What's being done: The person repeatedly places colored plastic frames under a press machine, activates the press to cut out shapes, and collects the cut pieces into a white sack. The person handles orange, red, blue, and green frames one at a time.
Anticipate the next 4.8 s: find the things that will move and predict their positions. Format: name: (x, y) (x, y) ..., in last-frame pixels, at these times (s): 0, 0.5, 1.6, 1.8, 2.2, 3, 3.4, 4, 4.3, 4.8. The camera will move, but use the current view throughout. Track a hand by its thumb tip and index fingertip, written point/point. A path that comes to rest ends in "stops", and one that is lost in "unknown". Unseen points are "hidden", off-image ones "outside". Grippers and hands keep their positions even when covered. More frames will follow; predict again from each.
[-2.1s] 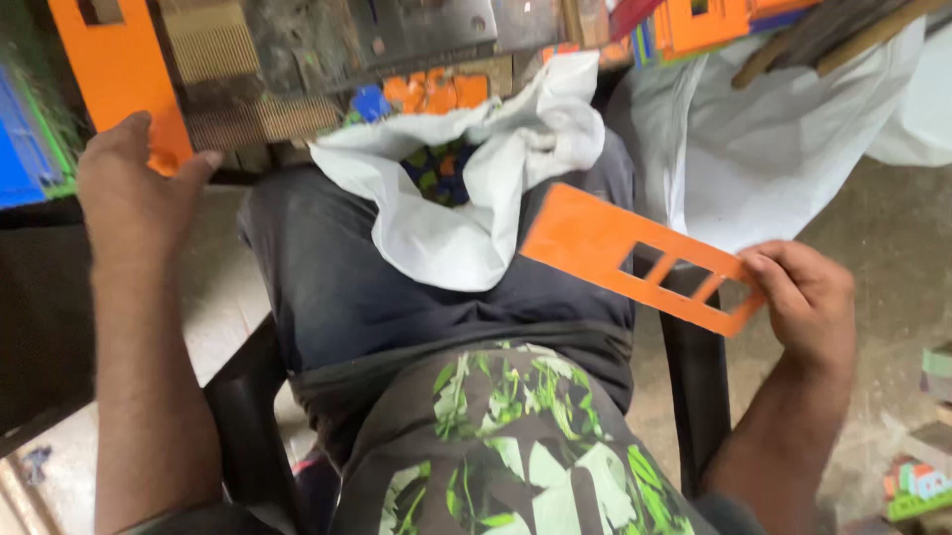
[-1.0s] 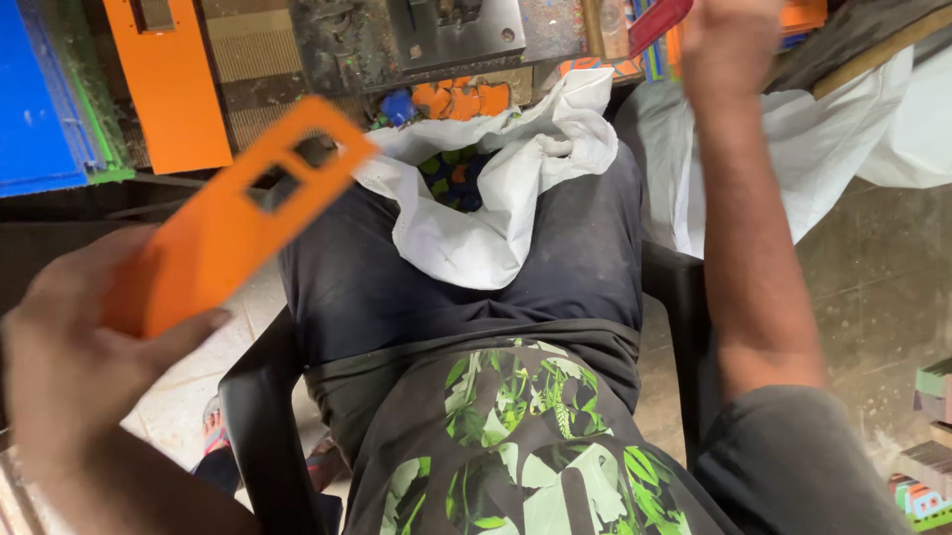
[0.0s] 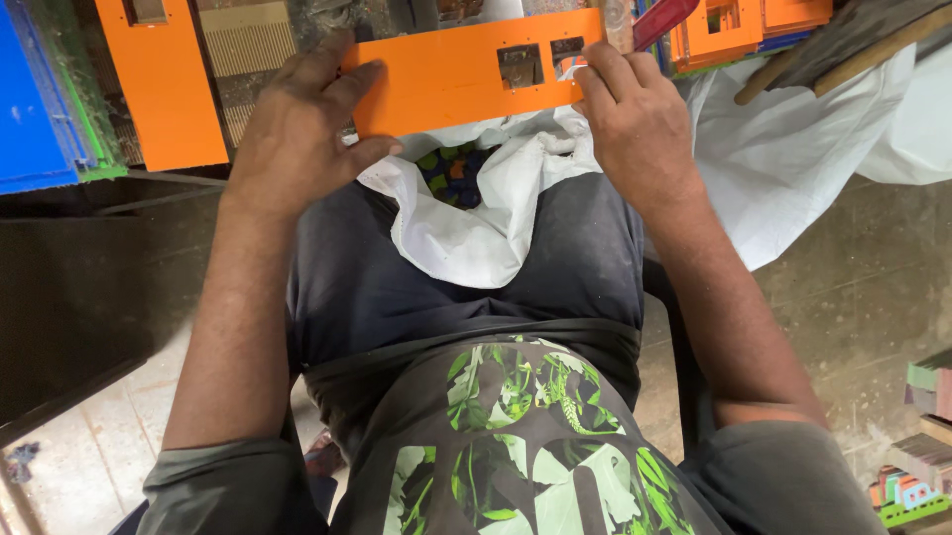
orange plastic frame: (473, 73) (477, 66) (463, 24) (463, 24) (470, 55) (466, 58) (465, 55) (682, 180) (744, 33) hidden
orange plastic frame: (164, 71) (164, 71) (164, 71) (164, 71) (164, 71) (164, 71) (164, 71) (119, 54) (144, 57) (154, 181)
left hand: (392, 145)/(371, 61) (380, 144)/(367, 87) (365, 72)/(365, 41) (366, 74)/(367, 41) (375, 111)/(374, 72) (372, 105)/(374, 71) (364, 110)/(368, 75) (207, 150)/(122, 119) (214, 144)/(132, 124) (195, 279)/(130, 262)
right hand: (582, 110)/(587, 75) (584, 107)/(589, 70) (587, 26)/(598, 26) (585, 23)/(600, 30) (595, 54)/(609, 53) (572, 74)/(580, 29) (577, 70)/(576, 30) (732, 283)/(745, 256) (725, 99)/(743, 108) unknown

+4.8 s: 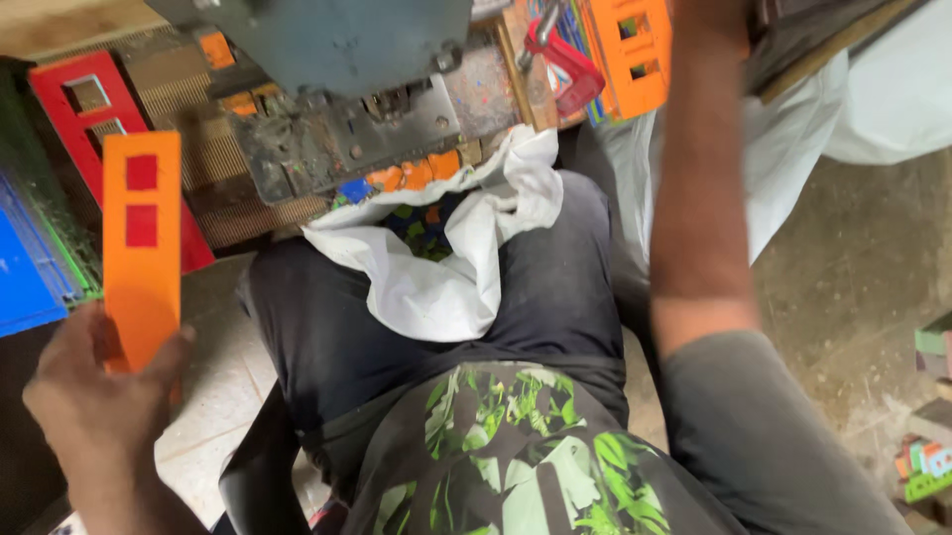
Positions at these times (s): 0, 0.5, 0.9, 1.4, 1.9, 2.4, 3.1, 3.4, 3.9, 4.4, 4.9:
orange plastic frame: (143, 253) (393, 220) (452, 162) (428, 145) (427, 130) (405, 94) stops
left hand: (188, 335)/(129, 327) (337, 319)/(301, 245) (393, 229)/(381, 161) (339, 222)/(319, 197) (336, 197)/(318, 186) (322, 146)/(308, 141) (323, 145)/(304, 136) (325, 148)/(302, 133) (323, 121)/(298, 112) (317, 116)/(303, 111) (319, 115)/(309, 110)

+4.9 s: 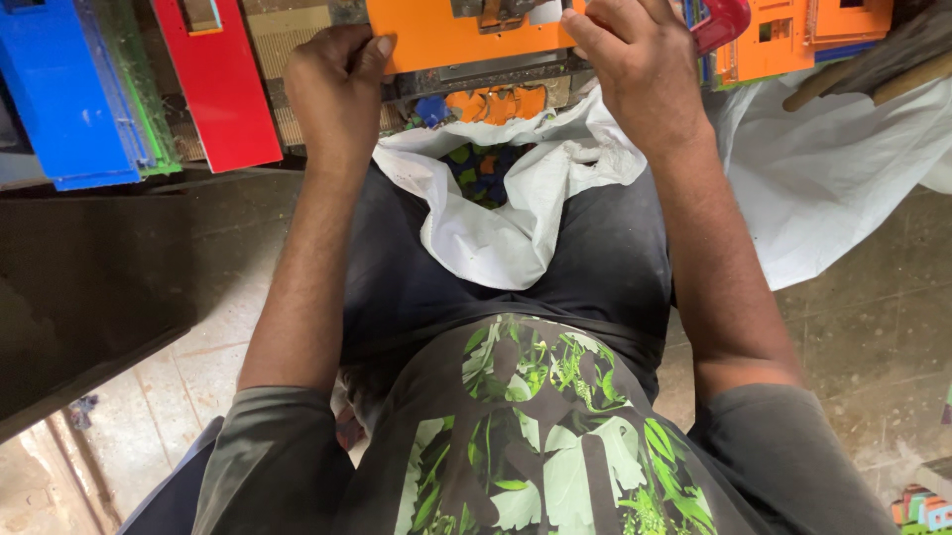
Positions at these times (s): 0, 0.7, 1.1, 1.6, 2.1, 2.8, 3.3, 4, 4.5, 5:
orange plastic frame: (479, 33) (848, 125) (711, 23) hidden hidden hidden hidden hidden hidden hidden
red plastic frame: (217, 74) (206, 48) (209, 67) (261, 205) (495, 114) (501, 75) (482, 35) (499, 30) (495, 32) (484, 23)
left hand: (386, 38)/(376, 31) (269, 141)/(186, 116) (256, 167)/(195, 150) (245, 310)/(187, 249) (405, 182)/(392, 136) (409, 145)/(396, 103) (402, 82)/(391, 44) (394, 78)/(383, 40) stops
right hand: (587, 39)/(576, 26) (807, 224)/(822, 201) (707, 33)/(718, 41) (732, 81)/(749, 61) (574, 144)/(556, 114) (579, 110)/(566, 85) (591, 49)/(585, 35) (581, 62)/(580, 44) (538, 109)/(540, 103) (530, 118)/(542, 111)

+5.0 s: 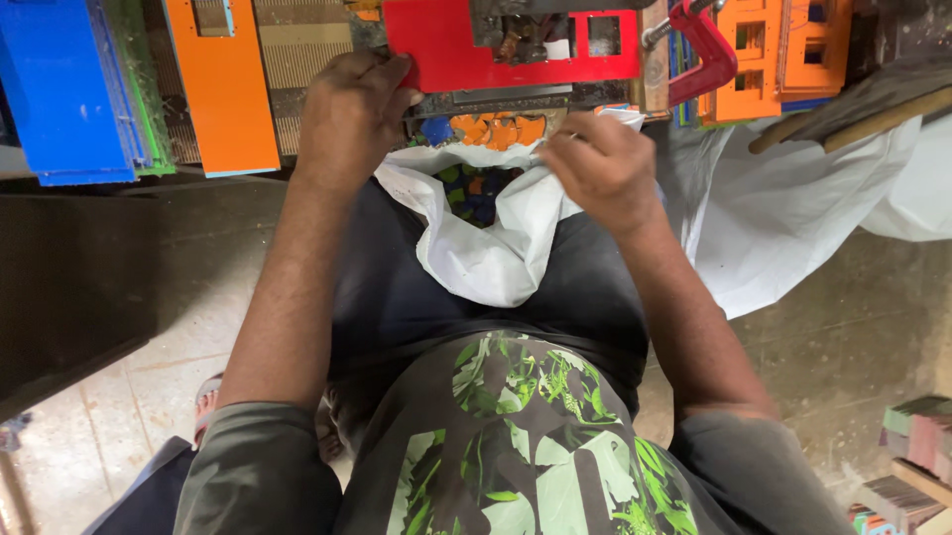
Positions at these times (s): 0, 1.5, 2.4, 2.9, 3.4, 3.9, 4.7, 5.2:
red plastic frame: (509, 53) (737, 201) (733, 75) (745, 88) stops
orange plastic frame: (226, 77) (173, 51) (216, 146) (499, 151) (508, 112) (504, 107) (508, 121) (524, 268)
left hand: (417, 99)/(406, 59) (236, 134)/(151, 102) (229, 233)/(149, 203) (415, 211)/(411, 150) (432, 173)/(427, 107) (415, 172)/(405, 118) (405, 187)/(405, 146) (332, 275)/(328, 248)
right hand: (544, 144)/(556, 138) (748, 302)/(754, 271) (733, 81)/(757, 61) (566, 185)/(563, 150) (586, 155)/(591, 120) (582, 153)/(588, 118) (587, 171)/(591, 143) (594, 260)/(593, 243)

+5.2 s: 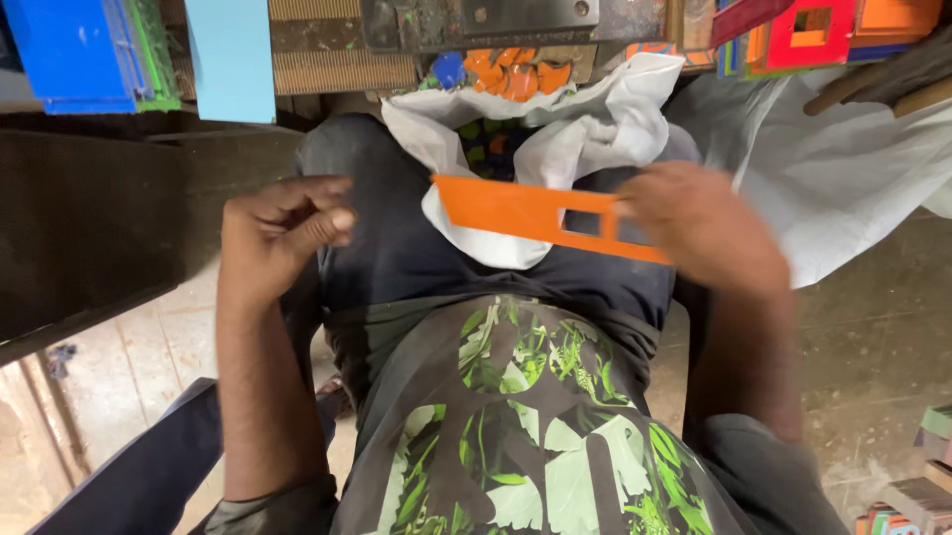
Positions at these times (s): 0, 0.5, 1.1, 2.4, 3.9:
orange plastic frame: (553, 218) (841, 117) (543, 98) outside outside
left hand: (356, 213)/(352, 186) (507, 165)/(498, 119) (431, 148)/(405, 71) (435, 46)/outside (442, 19)/outside
right hand: (630, 211)/(630, 192) (880, 182)/(852, 172) (626, 139)/(625, 103) (656, 43)/(649, 17) (648, 19)/outside

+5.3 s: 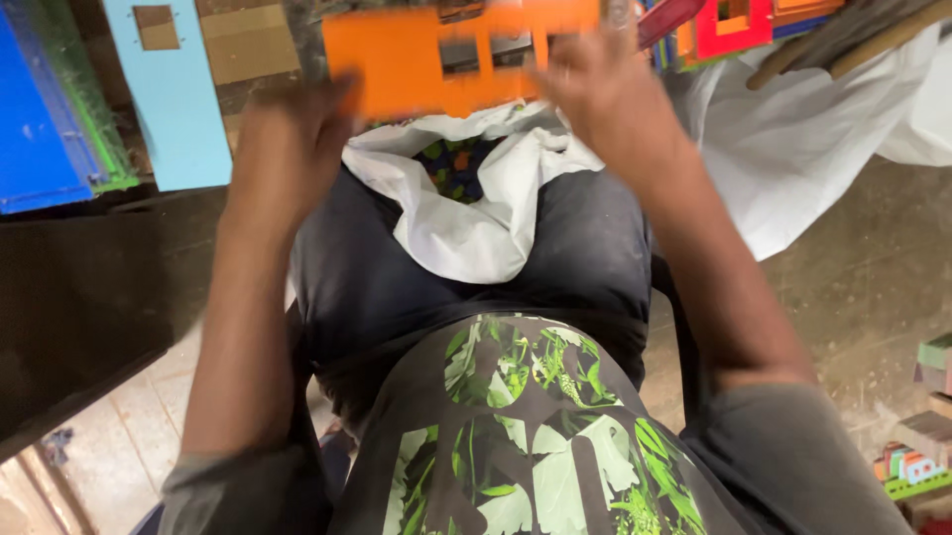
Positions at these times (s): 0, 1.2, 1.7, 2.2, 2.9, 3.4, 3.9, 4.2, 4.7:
orange plastic frame: (454, 59) outside (712, 10) stops
light blue plastic frame: (168, 83) (220, 59) (348, 147) (467, 148) (455, 55) (459, 14) (454, 15) (444, 15) (442, 16)
left hand: (356, 124)/(357, 78) (252, 107)/(182, 88) (371, 293)/(292, 215) (396, 221)/(364, 132) (405, 123)/(371, 80) (382, 61)/(351, 31) (389, 47)/(354, 19) (384, 46)/(349, 23) (383, 55)/(341, 24)
right hand: (558, 95)/(534, 73) outside (461, 294)/(463, 208) (565, 198)/(573, 161) (563, 93)/(561, 62) (573, 23)/outside (580, 31)/(574, 7) (571, 22)/outside (559, 24)/outside

